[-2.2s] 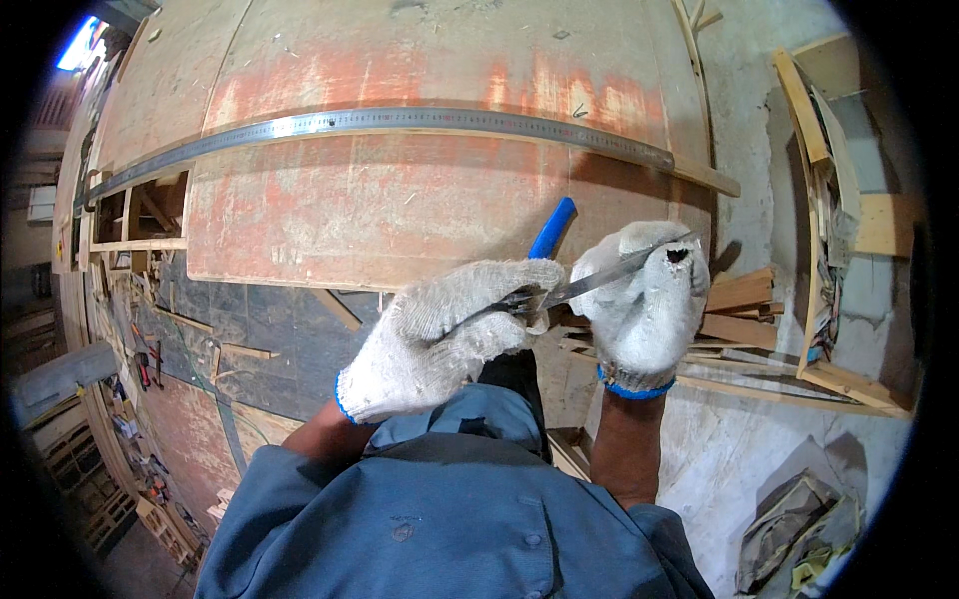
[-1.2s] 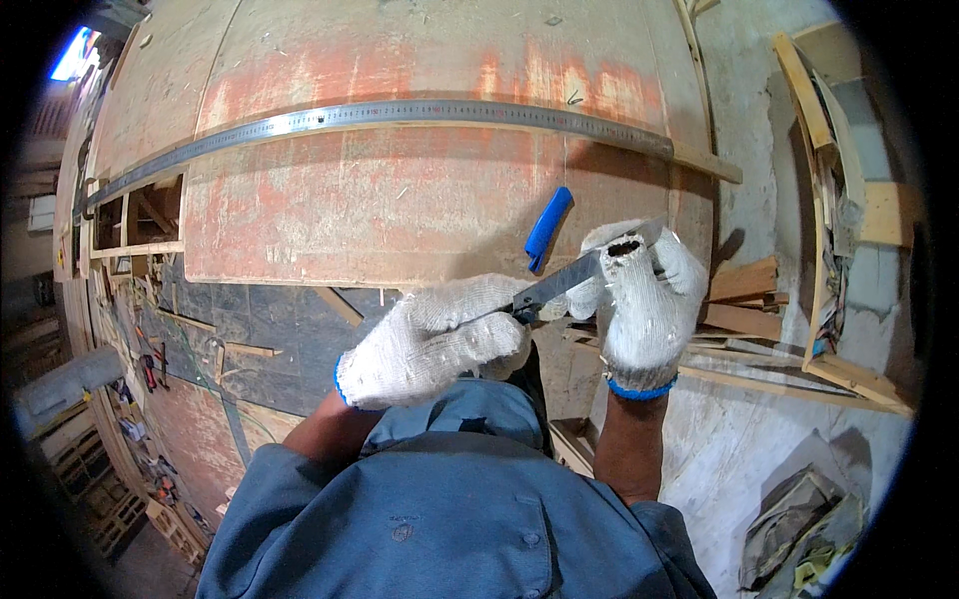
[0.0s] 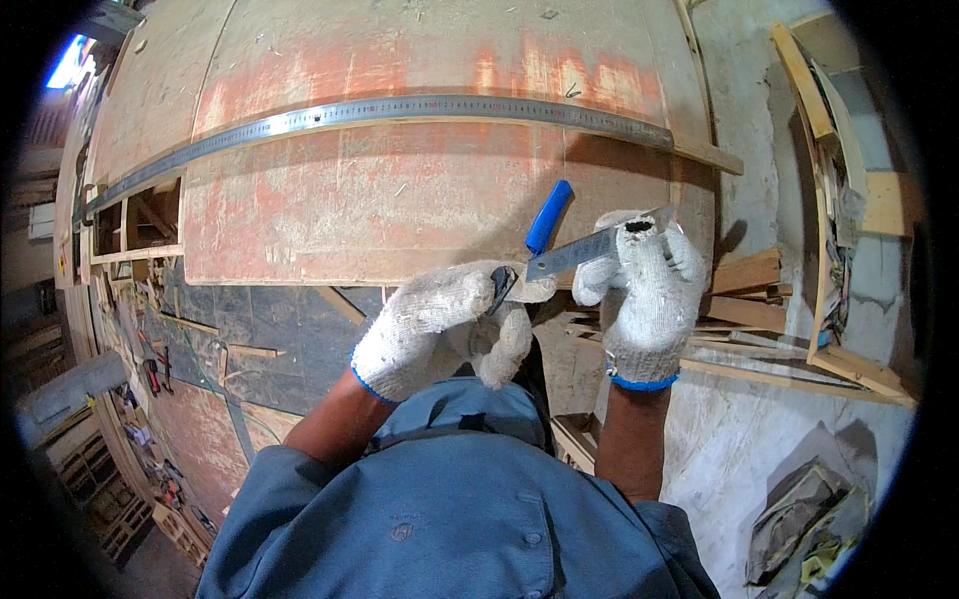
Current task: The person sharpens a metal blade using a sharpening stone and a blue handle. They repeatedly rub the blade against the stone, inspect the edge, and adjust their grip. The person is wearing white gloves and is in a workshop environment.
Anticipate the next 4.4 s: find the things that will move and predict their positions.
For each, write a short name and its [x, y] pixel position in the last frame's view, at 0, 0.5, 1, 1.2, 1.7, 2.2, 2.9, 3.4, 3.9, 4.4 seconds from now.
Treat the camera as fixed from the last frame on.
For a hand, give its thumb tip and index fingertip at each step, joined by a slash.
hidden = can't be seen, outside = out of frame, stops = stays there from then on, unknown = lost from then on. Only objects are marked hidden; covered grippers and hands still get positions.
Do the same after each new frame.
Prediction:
long metal knife blade: [598, 244] [605, 237] [620, 237] [555, 227] [490, 418] [494, 510] [462, 540] [454, 555] [457, 562] [469, 559]
small black blade slider: [499, 285] [502, 273] [469, 257] [450, 271] [420, 429] [451, 512] [442, 561] [442, 566] [450, 572] [461, 570]
left hand: [476, 280]/[521, 291] [505, 255]/[513, 247] [487, 278]/[476, 227] [467, 290]/[449, 240] [430, 441]/[426, 404] [458, 526]/[451, 493] [446, 568]/[436, 549] [446, 574]/[431, 551] [451, 585]/[431, 550] [468, 576]/[432, 559]
right hand: [632, 225]/[606, 219] [658, 255]/[615, 219] [669, 259]/[599, 192] [660, 264]/[565, 200] [524, 434]/[509, 414] [512, 527]/[478, 480] [449, 538]/[452, 536] [444, 548]/[450, 546] [448, 555]/[449, 552] [458, 562]/[460, 548]

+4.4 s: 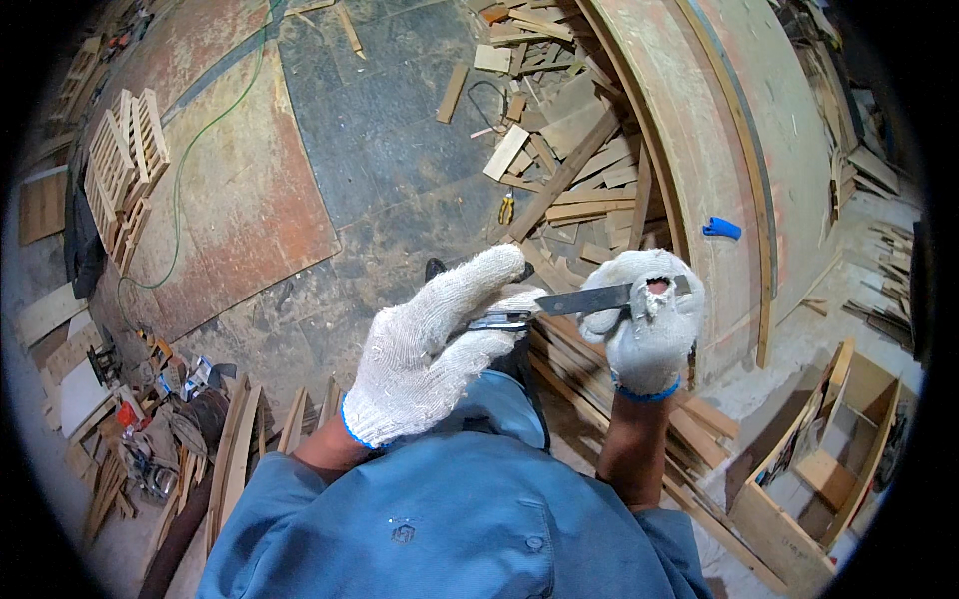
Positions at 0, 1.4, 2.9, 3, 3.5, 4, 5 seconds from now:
long metal knife blade: [608, 297] [579, 272] [575, 289] [574, 290] [585, 292] [589, 300] [578, 275]
small black blade slider: [499, 320] [486, 292] [486, 273] [487, 275] [500, 288] [510, 294] [497, 271]
left hand: [494, 343]/[476, 257] [497, 306]/[488, 249] [497, 286]/[495, 236] [494, 289]/[495, 239] [504, 298]/[511, 258] [525, 304]/[521, 269] [528, 268]/[526, 256]
right hand: [638, 270]/[612, 269] [581, 253]/[559, 253] [593, 304]/[582, 254] [590, 308]/[580, 259] [601, 302]/[584, 267] [603, 302]/[584, 276] [589, 280]/[570, 237]

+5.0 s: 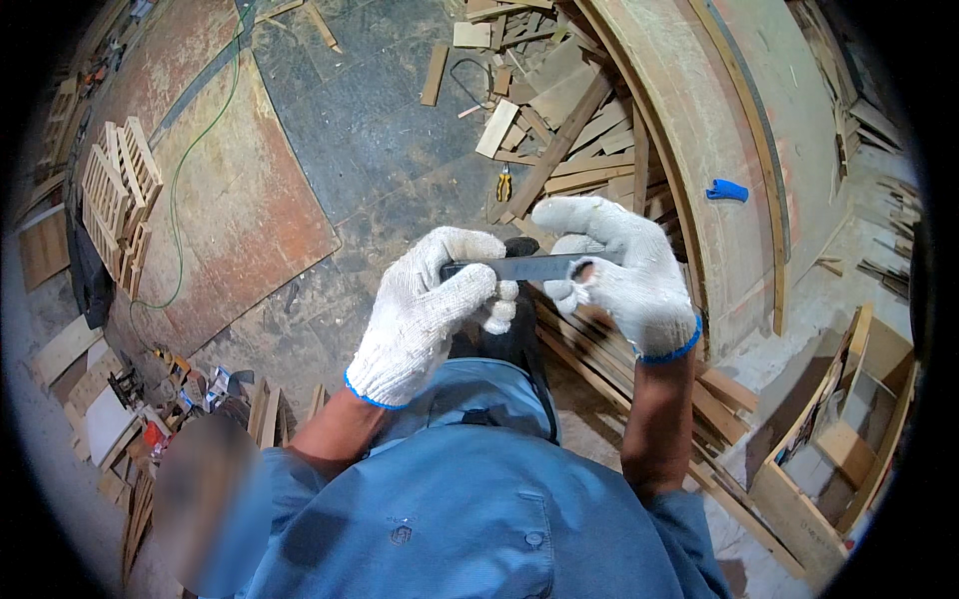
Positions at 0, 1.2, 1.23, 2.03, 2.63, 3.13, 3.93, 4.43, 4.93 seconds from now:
long metal knife blade: [553, 267] [643, 260] [645, 260] [664, 255] [658, 271] [659, 257] [688, 234] [690, 205] [689, 203]
small black blade slider: [460, 271] [538, 245] [546, 243] [606, 254] [605, 270] [617, 256] hidden hidden hidden
left hand: [490, 266]/[494, 250] [544, 248]/[551, 234] [549, 247]/[557, 234] [621, 257]/[610, 244] [630, 273]/[606, 265] [630, 256]/[617, 249] [665, 225]/[659, 232] [669, 199]/[666, 205] [671, 192]/[669, 201]
right hand: [567, 271]/[542, 223] [642, 244]/[629, 258] [641, 246]/[628, 260] [653, 246]/[643, 256] [645, 264]/[635, 267] [644, 251]/[636, 255] [676, 225]/[666, 239] [718, 189]/[727, 193] [695, 194]/[717, 202]

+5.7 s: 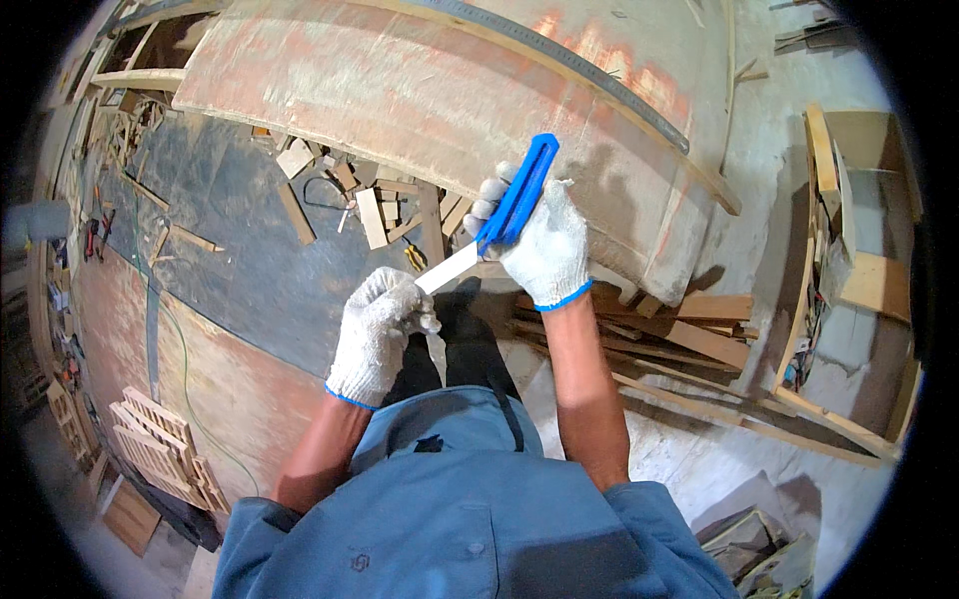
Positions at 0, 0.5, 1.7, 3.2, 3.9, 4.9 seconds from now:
blue utility knife handle: [520, 192] [504, 200] [488, 216] [479, 223] [491, 212] [481, 214]
left hand: [412, 288]/[410, 294] [410, 288]/[410, 296] [404, 282]/[408, 293] [404, 282]/[408, 292] [408, 281]/[410, 285] [411, 273]/[426, 257]
right hand: [564, 182]/[507, 172] [559, 185]/[500, 176] [502, 194]/[481, 197] [484, 206]/[468, 211] [489, 189]/[470, 203] [467, 194]/[457, 214]

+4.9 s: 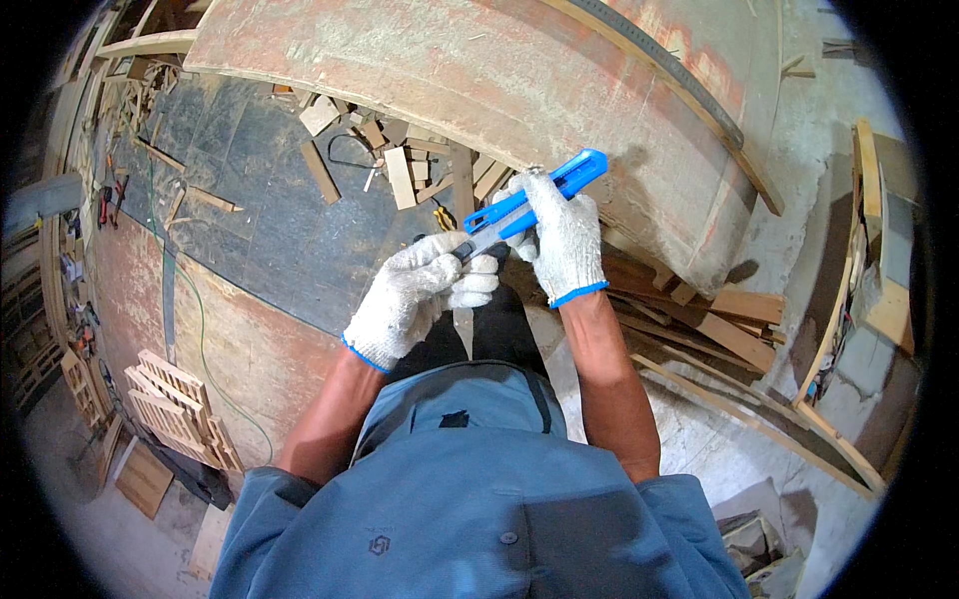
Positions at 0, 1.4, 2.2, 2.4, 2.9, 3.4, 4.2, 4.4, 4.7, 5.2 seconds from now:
blue utility knife handle: [539, 195] [521, 213] [504, 248] [496, 245] [485, 243] [469, 255] [501, 274] [495, 290] [446, 318] [318, 341]
long metal knife blade: [499, 231] [508, 235] [498, 267] [491, 264] hidden hidden hidden [493, 234] [434, 260] [295, 291]
small black blade slider: [462, 252] [477, 259] [472, 294] [471, 281] [459, 286] hidden hidden hidden hidden hidden
left hand: [462, 259]/[475, 237] [489, 290]/[476, 222] [471, 324]/[463, 265] [468, 309]/[455, 263] [450, 307]/[448, 274] [445, 319]/[437, 289] [490, 334]/[471, 317] [488, 345]/[469, 332] [446, 361]/[429, 358] [332, 372]/[323, 374]
right hand: [526, 172]/[512, 192] [511, 192]/[499, 212] [497, 225]/[485, 245] [480, 228]/[476, 247] [460, 229]/[457, 253] [442, 249]/[442, 270] [494, 215]/[475, 245] [475, 239]/[470, 270] [415, 284]/[419, 306] [292, 317]/[299, 333]

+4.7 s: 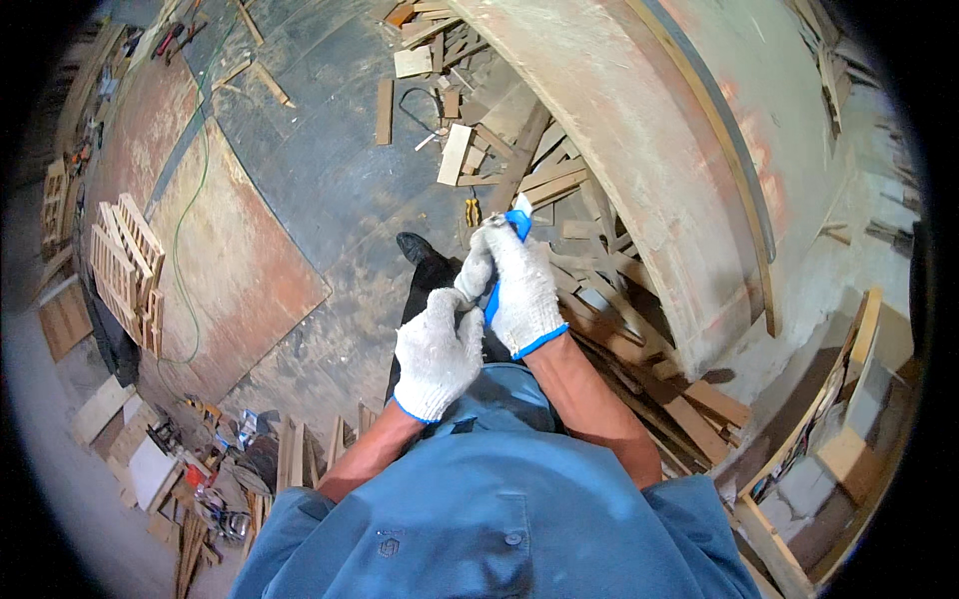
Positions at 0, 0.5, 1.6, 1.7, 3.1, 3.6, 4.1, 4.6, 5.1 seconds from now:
blue utility knife handle: [502, 268] [355, 232] [185, 200] [169, 210] [108, 383] [116, 403] [115, 422] [111, 381] [108, 367]
long metal knife blade: [520, 210] [364, 171] [177, 179] [161, 195] hidden hidden [118, 425] hidden hidden
left hand: [472, 314]/[459, 303] [346, 273]/[334, 272] [179, 204]/[188, 201] [172, 220]/[180, 220] [111, 402]/[111, 395] [115, 419]/[114, 414] [122, 431]/[121, 425] [123, 431]/[125, 430] [115, 418]/[118, 417]
right hand: [490, 223]/[482, 245] [340, 196]/[337, 215] [180, 201]/[195, 208] [159, 211]/[172, 217] [109, 390]/[112, 384] [117, 409]/[119, 403] [117, 426]/[118, 424] [111, 383]/[113, 383] [106, 365]/[108, 366]

